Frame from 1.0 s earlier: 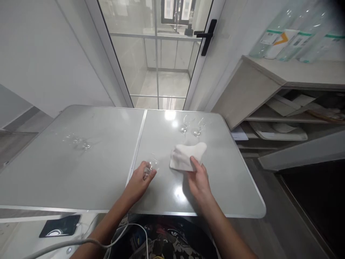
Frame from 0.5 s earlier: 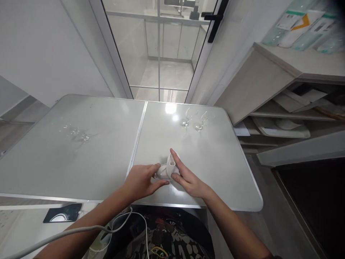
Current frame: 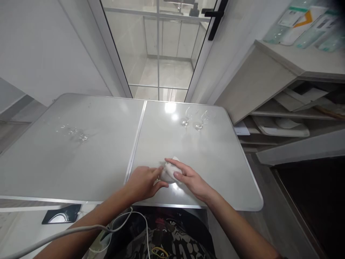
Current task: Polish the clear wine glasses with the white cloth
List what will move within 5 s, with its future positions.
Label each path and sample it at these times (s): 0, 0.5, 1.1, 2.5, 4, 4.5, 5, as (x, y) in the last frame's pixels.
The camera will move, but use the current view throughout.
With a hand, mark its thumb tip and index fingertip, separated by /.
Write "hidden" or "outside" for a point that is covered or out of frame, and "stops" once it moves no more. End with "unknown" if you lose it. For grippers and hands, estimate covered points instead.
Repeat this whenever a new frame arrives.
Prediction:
white cloth: (171, 170) (168, 152) (167, 143) (184, 131) (177, 150) (173, 153) (176, 151)
clear wine glass: (166, 173) (163, 157) (162, 148) (165, 144) (169, 154) stops
left hand: (168, 182)/(163, 176) (161, 156)/(154, 165) (161, 147)/(153, 157) (166, 151)/(163, 141) (170, 162)/(161, 151) (169, 159)/(161, 153) (167, 157)/(158, 154)
right hand: (175, 173)/(168, 160) (169, 164)/(158, 157) (169, 152)/(160, 148) (186, 134)/(183, 131) (170, 154)/(169, 152) (168, 149)/(166, 150) (170, 152)/(167, 149)

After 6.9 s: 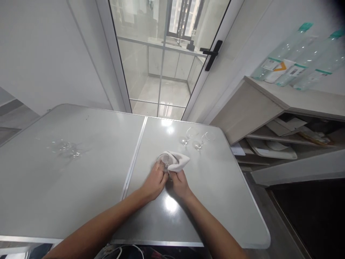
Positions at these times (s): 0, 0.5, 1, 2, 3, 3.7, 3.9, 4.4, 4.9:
white cloth: (175, 160) (172, 164) (171, 164) (168, 164) (177, 177) (181, 172) (182, 171) (183, 168) (170, 173)
clear wine glass: (166, 163) (164, 159) (165, 161) (155, 162) (160, 171) (160, 163) (161, 161) (191, 146) (189, 147)
left hand: (167, 172)/(170, 158) (161, 163)/(166, 156) (161, 163)/(166, 157) (157, 172)/(147, 155) (165, 181)/(160, 163) (166, 169)/(161, 153) (166, 169)/(159, 148) (154, 157)/(155, 152) (163, 163)/(165, 159)

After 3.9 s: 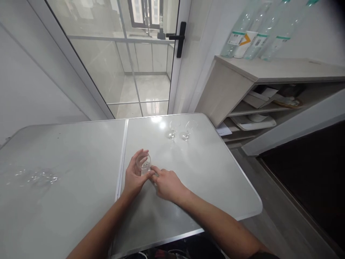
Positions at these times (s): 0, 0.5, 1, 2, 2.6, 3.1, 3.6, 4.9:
white cloth: (172, 166) (174, 163) (159, 172) (165, 174) (151, 182) (156, 173) (159, 164) (167, 166)
clear wine glass: (144, 165) (176, 140) (173, 143) stops
clear wine glass: (47, 177) (47, 177) (47, 177) (47, 177) (47, 177) (35, 184) (80, 178) (160, 165)
left hand: (152, 171)/(141, 151) (137, 162)/(138, 156) (148, 165)/(151, 160) (159, 172)/(160, 167) (143, 168)/(143, 168) (53, 174)/(22, 188) (92, 172)/(78, 163) (156, 174)/(155, 165)
right hand: (160, 185)/(150, 175) (179, 165)/(175, 151) (164, 169)/(161, 167) (166, 155)/(169, 158) (156, 175)/(156, 171) (162, 163)/(159, 163) (166, 160)/(162, 157) (164, 158)/(165, 152)

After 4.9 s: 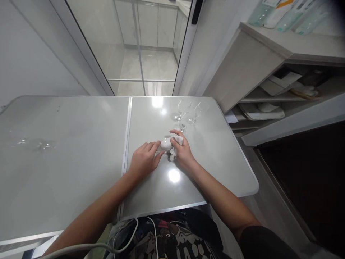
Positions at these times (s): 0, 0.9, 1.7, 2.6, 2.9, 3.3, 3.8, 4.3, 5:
white cloth: (174, 146) (167, 148) (166, 146) (163, 146) (170, 144) (165, 147) (166, 147) (162, 149) (178, 137)
clear wine glass: (165, 145) (156, 146) (157, 145) (156, 144) (159, 145) (157, 146) (158, 146) (156, 148) (162, 140)
left hand: (161, 153)/(160, 145) (144, 140)/(143, 144) unknown
right hand: (172, 138)/(171, 132) (165, 146)/(167, 136) (162, 149)/(165, 138) (161, 153)/(163, 138) (167, 140)/(171, 131) (161, 152)/(163, 139) (162, 151)/(165, 139) (161, 155)/(162, 139) (184, 136)/(186, 124)

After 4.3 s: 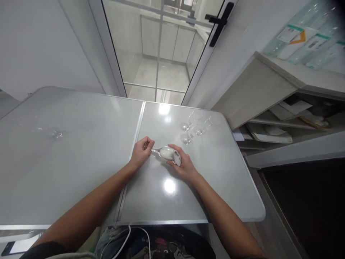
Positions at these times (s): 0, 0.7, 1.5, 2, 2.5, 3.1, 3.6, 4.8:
white cloth: (171, 155) (188, 145) (176, 150) (185, 150) (197, 150) (189, 144) (182, 140) (170, 140)
clear wine glass: (191, 135) (191, 135) (191, 135) (196, 130) (208, 133) stops
clear wine glass: (164, 153) (171, 146) (157, 143) (163, 154) (166, 154) (167, 154) (167, 154) (171, 151)
left hand: (155, 141)/(152, 147) (162, 150)/(161, 156) (149, 149)/(150, 155) (152, 157)/(151, 163) (155, 157)/(155, 162) (155, 156)/(155, 162) (156, 156)/(156, 162) (160, 152)/(157, 158)
right hand: (169, 160)/(172, 144) (194, 145)/(197, 133) (178, 152)/(174, 138) (189, 150)/(189, 137) (201, 151)/(201, 139) (184, 141)/(185, 126) (186, 142)/(187, 129) (190, 142)/(177, 143)

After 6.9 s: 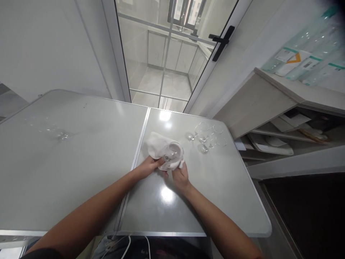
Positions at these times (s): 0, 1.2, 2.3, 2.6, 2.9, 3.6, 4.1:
white cloth: (163, 150) (185, 149) (177, 149) (178, 151) (178, 153) (174, 158) (170, 168)
clear wine glass: (171, 155) (160, 150) (167, 162) (165, 161) (166, 162) (162, 154) (161, 154)
left hand: (165, 160)/(167, 168) (161, 155)/(159, 142) (169, 172)/(168, 157) (170, 171)/(167, 155) (170, 173)/(169, 156) (165, 165)/(164, 146) (161, 160)/(166, 146)
right hand: (169, 163)/(166, 161) (193, 146)/(191, 148) (176, 155)/(176, 153) (176, 155)/(178, 151) (176, 155)/(179, 153) (170, 164)/(166, 152) (167, 166)/(165, 166)

